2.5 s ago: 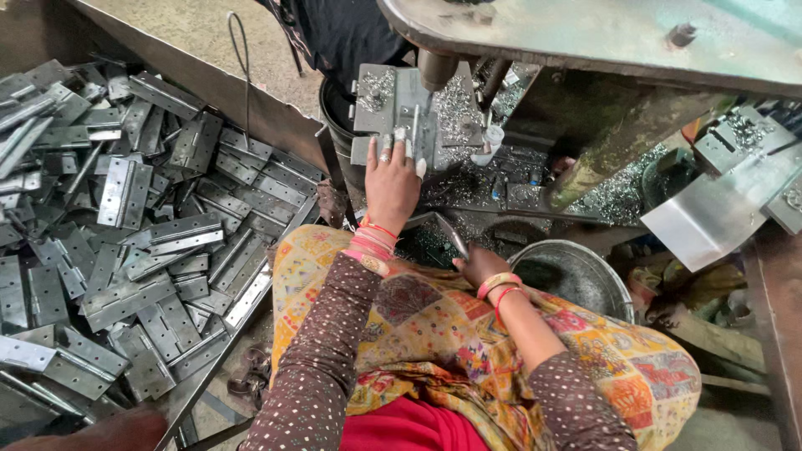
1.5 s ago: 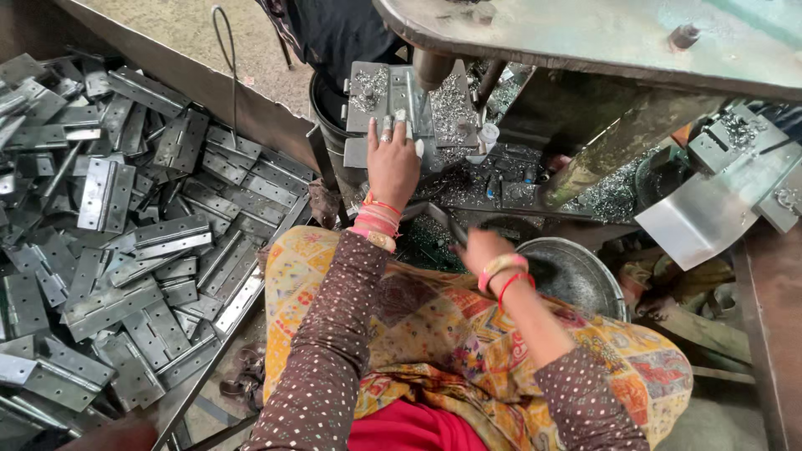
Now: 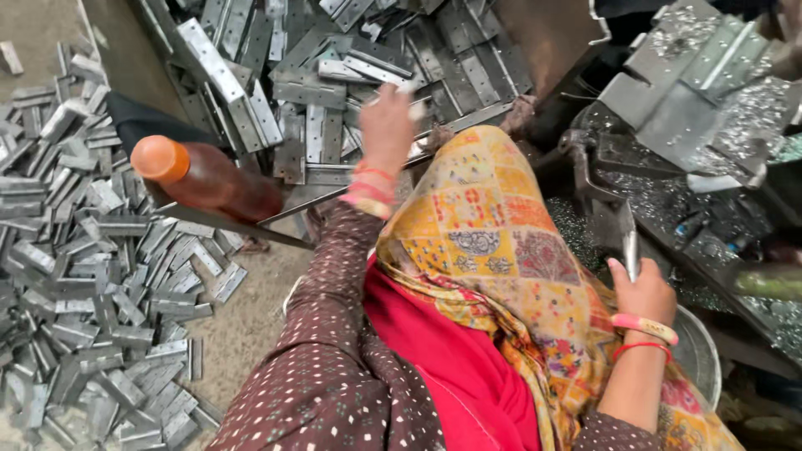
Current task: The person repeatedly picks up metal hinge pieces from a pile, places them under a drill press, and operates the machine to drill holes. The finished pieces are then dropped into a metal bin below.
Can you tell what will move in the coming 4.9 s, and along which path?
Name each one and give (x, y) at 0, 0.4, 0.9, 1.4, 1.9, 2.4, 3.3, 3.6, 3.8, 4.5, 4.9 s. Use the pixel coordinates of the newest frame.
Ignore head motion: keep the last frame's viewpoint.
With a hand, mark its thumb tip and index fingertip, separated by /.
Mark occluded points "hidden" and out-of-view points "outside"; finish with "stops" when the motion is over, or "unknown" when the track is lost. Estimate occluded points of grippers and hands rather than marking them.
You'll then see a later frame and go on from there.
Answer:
steel hinge with holes: (724, 60) (724, 60) (724, 60) (724, 60) (724, 60) (731, 65) (765, 33) hidden hidden hidden hidden
steel hinge with holes: (308, 88) (308, 88) (303, 75) (503, 101) (688, 145) (698, 124) (730, 98) (750, 121) (750, 121) (730, 107) (748, 82)
bent steel drill press lever: (619, 210) (622, 208) (623, 210) (622, 233) (616, 226) (608, 230) (609, 231) (616, 237) (619, 228) (623, 221) (612, 224)
left hand: (415, 117)/(408, 97) (327, 127)/(319, 125) (317, 114)/(310, 97) (475, 102)/(499, 78) (673, 189)/(653, 159) (667, 164)/(667, 141) (670, 143)/(667, 134) (666, 230)/(665, 222) (633, 225)/(641, 210) (684, 144)/(661, 142) (679, 135)/(669, 135)
right hand: (613, 261)/(636, 270) (614, 258)/(634, 269) (612, 259)/(632, 268) (606, 274)/(625, 284) (597, 267)/(617, 277) (592, 273)/(606, 290) (598, 271)/(609, 280) (600, 272)/(612, 285) (611, 271)/(626, 286) (611, 260)/(627, 275) (594, 265)/(605, 275)

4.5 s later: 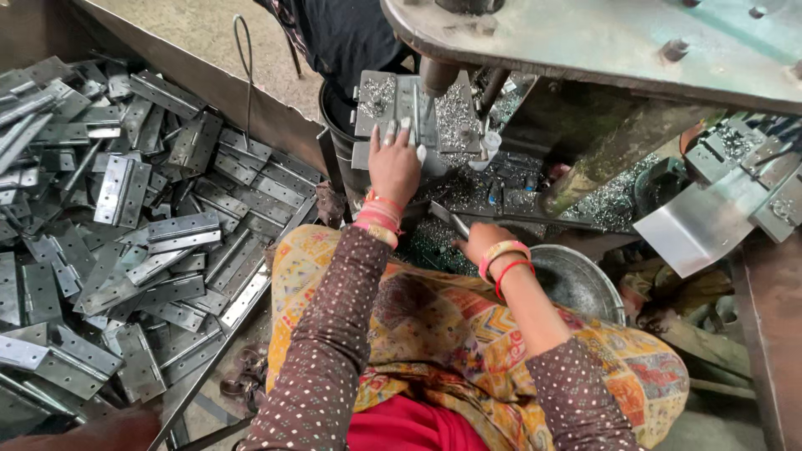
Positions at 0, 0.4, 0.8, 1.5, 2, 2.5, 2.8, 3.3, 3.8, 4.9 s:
steel hinge with holes: (416, 118) (413, 98) (417, 99) (418, 90) (420, 89) (416, 173) (405, 129) (382, 130) (416, 146) (418, 130)
bent steel drill press lever: (442, 214) (442, 219) (447, 217) (445, 216) (444, 224) (440, 220) (436, 219) (436, 214) (437, 219) (444, 232)
left hand: (421, 149)/(411, 155) (415, 145)/(412, 148) (412, 132)/(411, 138) (408, 118)/(407, 121) (410, 120)/(410, 119) (405, 190)/(403, 180) (401, 151)/(398, 135) (381, 148)/(362, 129) (426, 162)/(408, 156) (419, 154)/(411, 154)
right hand: (456, 246)/(477, 246) (454, 256)/(468, 256) (462, 251)/(481, 249) (461, 251)/(478, 250) (456, 258)/(473, 256) (455, 237)/(467, 226) (453, 238)/(462, 227) (449, 238)/(460, 227) (455, 243)/(467, 232) (456, 265)/(470, 264)

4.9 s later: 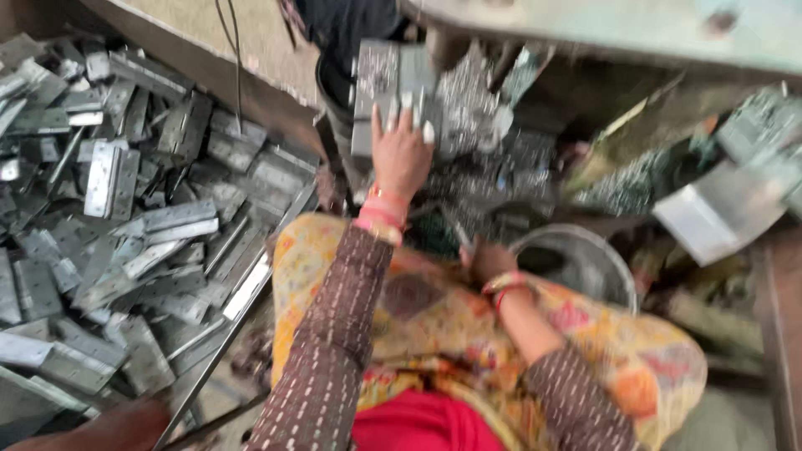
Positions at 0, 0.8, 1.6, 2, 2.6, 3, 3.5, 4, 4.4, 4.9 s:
steel hinge with holes: (416, 110) (409, 98) (411, 88) (415, 71) (405, 63) (405, 63) (405, 63) (405, 63) (407, 62) (407, 54)
steel hinge with holes: (179, 219) (179, 219) (179, 219) (179, 219) (179, 219) (171, 231) (221, 202) (402, 127) (409, 121) (411, 118)
bent steel drill press lever: (445, 217) (441, 211) (441, 216) (447, 204) (433, 193) (437, 195) (441, 202) (439, 207) (437, 207) (439, 214)
left hand: (418, 136)/(410, 136) (419, 143)/(411, 138) (418, 140)/(411, 138) (414, 117)/(406, 123) (251, 213)/(244, 184) (194, 252)/(173, 220) (223, 212)/(223, 203) (407, 155)/(400, 157) (416, 160)/(406, 150) (416, 152)/(404, 147)
right hand: (457, 250)/(472, 248) (455, 250)/(471, 248) (457, 250)/(471, 249) (462, 239)/(481, 238) (453, 233)/(474, 230) (454, 231)/(474, 228) (455, 239)/(475, 236) (454, 242)/(469, 237) (451, 241)/(472, 238) (456, 249)/(470, 246)

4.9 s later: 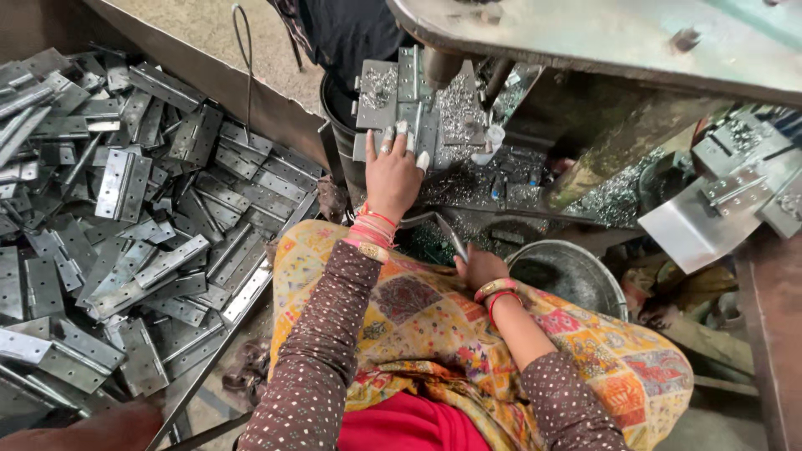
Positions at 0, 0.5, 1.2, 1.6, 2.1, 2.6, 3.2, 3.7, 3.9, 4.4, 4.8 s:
steel hinge with holes: (417, 130) (413, 117) (414, 109) (416, 104) (413, 84) (414, 151) (384, 131) (388, 143) (411, 134) (409, 130) (412, 120)
left hand: (421, 161)/(410, 157) (416, 141)/(407, 140) (417, 141)/(412, 140) (416, 141)/(410, 145) (411, 130)/(408, 131) (413, 187)/(411, 175) (416, 138)/(419, 128) (409, 169)/(387, 150) (424, 160)/(408, 153) (410, 166)/(402, 159) (415, 143)/(407, 141)
right hand: (457, 257)/(471, 254) (454, 253)/(470, 254) (451, 258)/(469, 258) (461, 253)/(473, 252) (457, 256)/(473, 254) (457, 229)/(469, 224) (454, 228)/(464, 225) (451, 234)/(463, 229) (452, 238)/(468, 234) (450, 257)/(465, 253) (454, 248)/(472, 247)

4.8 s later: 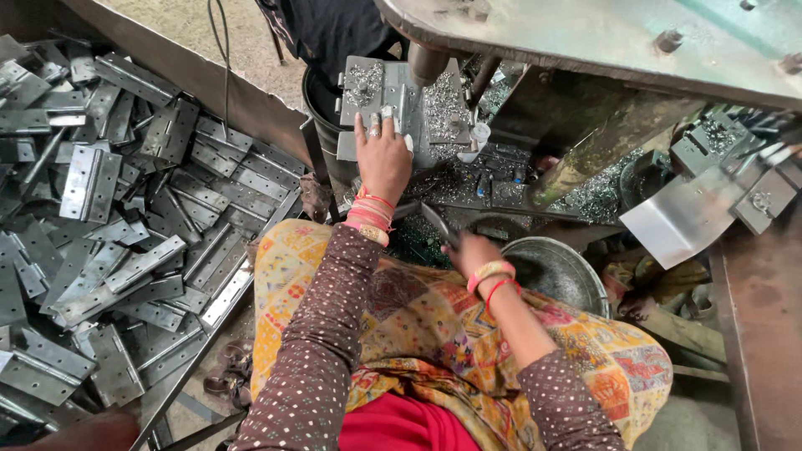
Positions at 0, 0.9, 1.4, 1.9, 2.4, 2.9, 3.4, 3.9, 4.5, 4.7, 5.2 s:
steel hinge with holes: (400, 118) (406, 89) (404, 93) (394, 81) (394, 81) (394, 81) (394, 81) (394, 81) (393, 79) (402, 74) hidden
steel hinge with holes: (145, 263) (145, 263) (145, 263) (145, 263) (145, 263) (146, 270) (298, 124) (403, 144) (394, 135) (402, 131) (399, 119)
bent steel drill press lever: (431, 217) (436, 216) (433, 215) (438, 224) (419, 205) (419, 204) (426, 215) (425, 215) (426, 230) stops
left hand: (404, 141)/(396, 139) (411, 136)/(402, 130) (406, 129)/(396, 130) (379, 158)/(378, 153) (158, 265)/(159, 249) (159, 269)/(160, 257) (289, 155)/(292, 122) (407, 182)/(394, 173) (404, 165)/(398, 155) (407, 165)/(399, 161) (406, 139)/(391, 130)
right hand: (443, 247)/(460, 246) (444, 252)/(461, 242) (448, 248)/(469, 246) (439, 255)/(454, 251) (439, 236)/(454, 231) (439, 238)/(453, 231) (441, 249)/(456, 239) (437, 249)/(456, 242) (440, 263)/(454, 260) (442, 259)/(456, 254) (443, 261)/(459, 262)

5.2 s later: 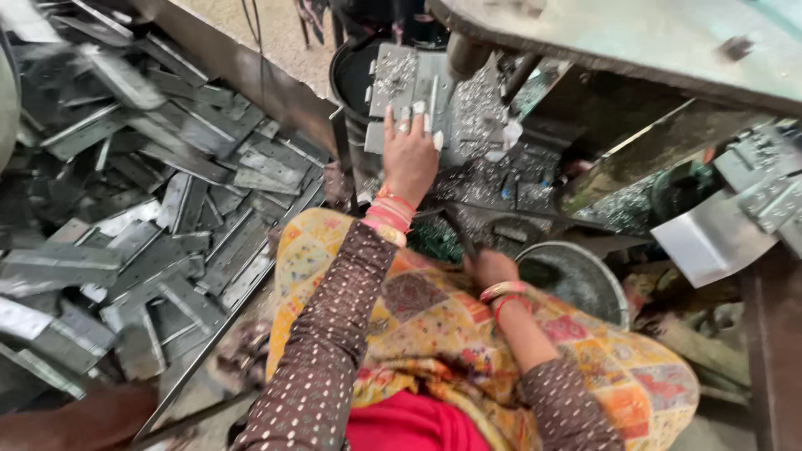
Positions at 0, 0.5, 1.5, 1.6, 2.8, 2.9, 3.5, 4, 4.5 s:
steel hinge with holes: (432, 105) (431, 89) (432, 69) (432, 73) (406, 125) (421, 131) (428, 125) (426, 102) (432, 96)
left hand: (438, 126)/(422, 116) (438, 129)/(428, 131) (429, 113)/(423, 111) (427, 111)/(422, 108) (415, 150)/(384, 138) (433, 168)/(408, 157) (430, 150)/(418, 147) (423, 140)/(418, 134) (430, 147)/(427, 145)
right hand: (463, 252)/(478, 254) (472, 242)/(487, 241) (464, 253)/(480, 253) (463, 252)/(480, 250) (467, 224)/(481, 216) (466, 224)/(479, 217) (455, 253)/(472, 249) (458, 250)/(475, 245) (461, 247)/(482, 245)

